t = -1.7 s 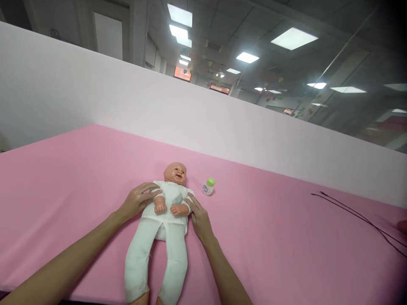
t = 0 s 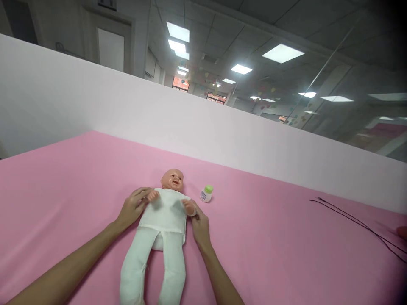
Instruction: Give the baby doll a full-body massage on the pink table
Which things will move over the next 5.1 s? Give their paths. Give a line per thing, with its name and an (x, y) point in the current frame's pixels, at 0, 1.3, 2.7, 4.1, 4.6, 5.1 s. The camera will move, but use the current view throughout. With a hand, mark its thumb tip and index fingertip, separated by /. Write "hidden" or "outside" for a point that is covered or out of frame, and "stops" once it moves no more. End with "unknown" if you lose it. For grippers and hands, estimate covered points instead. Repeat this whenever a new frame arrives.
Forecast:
left hand: (147, 196)/(153, 191) (146, 196)/(151, 192) (130, 184)/(117, 178) unknown
right hand: (192, 212)/(189, 203) (191, 214)/(187, 205) (222, 204)/(219, 207) unknown

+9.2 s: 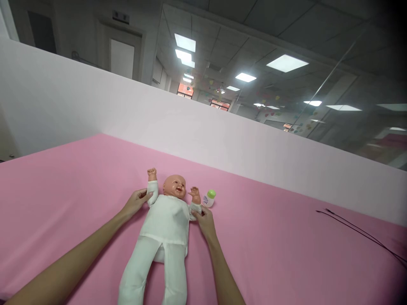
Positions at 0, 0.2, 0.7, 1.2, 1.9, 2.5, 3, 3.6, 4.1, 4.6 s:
left hand: (153, 193)/(153, 198) (156, 193)/(150, 203) (148, 211)/(146, 214) (157, 192)/(152, 202) (153, 197)/(152, 200) (149, 210)/(147, 210) (154, 191)/(151, 197) (148, 212)/(150, 210) (145, 185)/(139, 174) (132, 187)/(125, 179)
right hand: (190, 210)/(191, 211) (191, 205)/(192, 212) (189, 225)/(189, 224) (190, 205)/(190, 216) (191, 212)/(189, 211) (188, 224)/(187, 221) (192, 205)/(188, 210) (190, 218)/(191, 213) (204, 208)/(206, 199) (216, 209)/(217, 211)

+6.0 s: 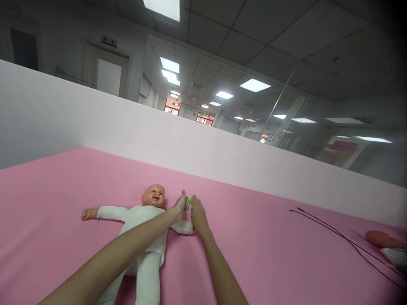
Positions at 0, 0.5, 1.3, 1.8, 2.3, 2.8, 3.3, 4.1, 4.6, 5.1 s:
left hand: (187, 186)/(194, 197) (169, 198)/(179, 198) (152, 224)/(151, 210) (138, 239)/(140, 221) (134, 236)/(134, 220) (135, 229)/(134, 214) (142, 221)/(139, 208) (96, 285)/(112, 270) unknown

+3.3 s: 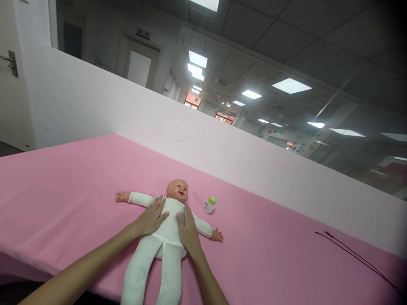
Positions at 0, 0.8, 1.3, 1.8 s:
left hand: (169, 212)/(164, 199) (139, 260)/(150, 251) unknown
right hand: (179, 212)/(186, 205) (211, 223)/(214, 219) (208, 234)/(215, 246) (213, 225)/(214, 231)

